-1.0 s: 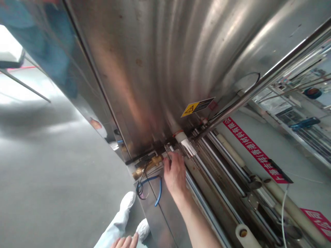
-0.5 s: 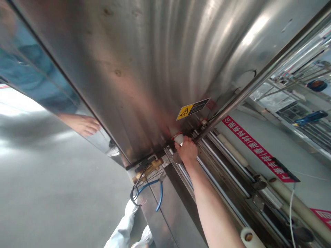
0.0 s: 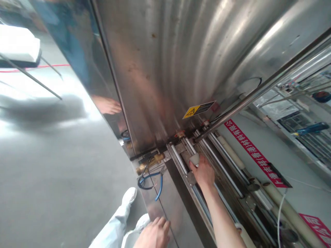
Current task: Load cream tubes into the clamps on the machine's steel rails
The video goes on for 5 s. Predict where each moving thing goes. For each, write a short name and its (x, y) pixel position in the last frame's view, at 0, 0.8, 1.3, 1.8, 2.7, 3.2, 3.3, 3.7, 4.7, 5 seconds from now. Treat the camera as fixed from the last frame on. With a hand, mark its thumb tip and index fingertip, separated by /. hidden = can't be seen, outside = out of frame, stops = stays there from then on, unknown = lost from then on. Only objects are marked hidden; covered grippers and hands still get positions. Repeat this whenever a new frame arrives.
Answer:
short cream tube: (195, 160) (190, 148) (234, 144) (226, 128) (218, 128) stops
long cream tube: (231, 152) (231, 152) hidden hidden hidden (235, 154) (242, 161) (246, 185) (204, 184) (206, 179)
steel sliding tube clamp: hidden (203, 194) (205, 172) (198, 163) (197, 159) (199, 159) (198, 159) (198, 159) (191, 150) (191, 152)
left hand: (164, 239)/(170, 232) (199, 202)/(195, 191) (189, 186)/(189, 179) (181, 176)/(183, 170) (182, 172)/(181, 165) (183, 171)/(182, 166) (183, 172)/(183, 167) (184, 172)/(183, 167) (178, 164)/(176, 156) (178, 164)/(176, 157)
right hand: (192, 162)/(200, 157) (187, 152)/(194, 150) (240, 142)/(242, 143) (220, 127)/(226, 127) unknown

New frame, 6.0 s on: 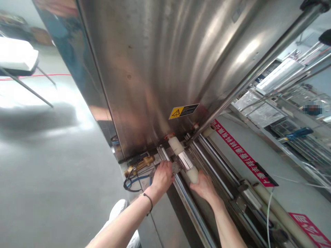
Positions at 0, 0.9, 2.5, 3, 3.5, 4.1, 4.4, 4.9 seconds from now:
long cream tube: outside outside outside (228, 241) (222, 229) (271, 211) (264, 163) (245, 157)
steel sliding tube clamp: hidden hidden outside outside (217, 209) (215, 204) stops
left hand: (171, 176)/(170, 168) (173, 182)/(175, 171) outside outside (213, 221)/(224, 203) (210, 218)/(221, 199) (210, 218)/(222, 199) (212, 215)/(220, 199)
right hand: (194, 183)/(196, 177) (192, 180)/(196, 170) outside outside outside (280, 228)/(282, 220) (256, 169)/(261, 168) (241, 158)/(249, 158)

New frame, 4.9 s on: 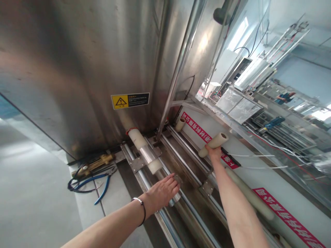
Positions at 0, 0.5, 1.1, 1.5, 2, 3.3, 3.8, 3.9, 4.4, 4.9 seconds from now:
long cream tube: (250, 194) (250, 194) (248, 190) (252, 194) (219, 244) (205, 241) (188, 212) (187, 210) (181, 198) (181, 198)
steel sliding tube clamp: (173, 194) (173, 194) (173, 193) (174, 193) (174, 194) (190, 220) (195, 221) (193, 218) (186, 204) (186, 204)
left hand: (170, 205)/(180, 187) (171, 207)/(180, 186) (169, 207)/(181, 186) (169, 208)/(181, 187) (170, 207)/(181, 188) (188, 234)/(198, 212) (194, 232)/(204, 217) (190, 225)/(201, 211) outside outside
right hand: (207, 146)/(215, 145) (206, 147)/(214, 147) (244, 190)/(249, 186) (248, 194)/(253, 191) outside/(223, 229) outside/(212, 236) outside/(217, 234) outside outside outside

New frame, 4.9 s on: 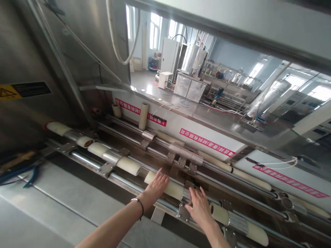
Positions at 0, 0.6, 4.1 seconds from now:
long cream tube: (168, 185) (183, 175) (198, 145)
long cream tube: (171, 139) (171, 139) (161, 146)
steel sliding tube clamp: (190, 197) (202, 203) (202, 203)
left hand: (164, 185)/(169, 179) (175, 183)/(177, 170) (127, 212)/(133, 192)
right hand: (188, 206)/(188, 189) (195, 187)/(197, 182) (169, 154)/(167, 143)

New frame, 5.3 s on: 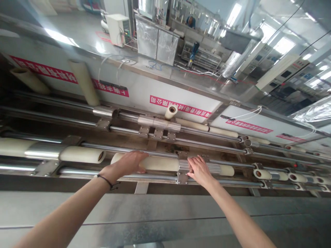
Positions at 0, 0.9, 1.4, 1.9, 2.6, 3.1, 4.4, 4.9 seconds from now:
long cream tube: (147, 163) (164, 164) (160, 163) (164, 165) stops
long cream tube: (218, 169) (218, 169) (207, 165) (208, 165) (208, 165) (220, 150) (163, 111) (142, 112)
steel sliding tube clamp: (187, 165) (172, 165) (169, 164) stops
steel sliding tube clamp: (214, 168) (214, 168) (212, 168) (223, 168) (212, 169) (205, 168) hidden (200, 166)
left hand: (143, 170)/(148, 158) (164, 175)/(168, 156) (162, 168)/(168, 157) (209, 180)/(213, 162) (214, 171)/(215, 163) (207, 168)/(207, 164) unknown
right hand: (188, 175)/(187, 164) (171, 174)/(168, 159) (219, 175)/(216, 164) (230, 174)/(228, 165) (226, 174)/(222, 164) (235, 161)/(231, 158) (164, 109)/(158, 110) (179, 124)/(180, 121)

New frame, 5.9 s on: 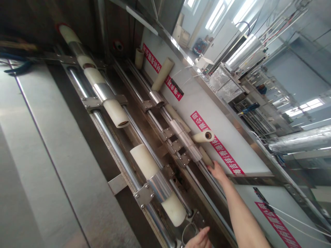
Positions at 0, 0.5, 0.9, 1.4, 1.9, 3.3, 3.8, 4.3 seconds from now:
long cream tube: (211, 164) (215, 170) (227, 184) outside outside outside stops
steel sliding tube clamp: (192, 235) (192, 237) (194, 236) (194, 230) (189, 222) outside hidden hidden
left hand: (204, 243)/(208, 240) outside outside/(213, 246) outside/(213, 241) outside/(210, 238) unknown
right hand: (209, 166)/(212, 162) (209, 169)/(214, 165) (222, 190)/(229, 185) outside outside unknown

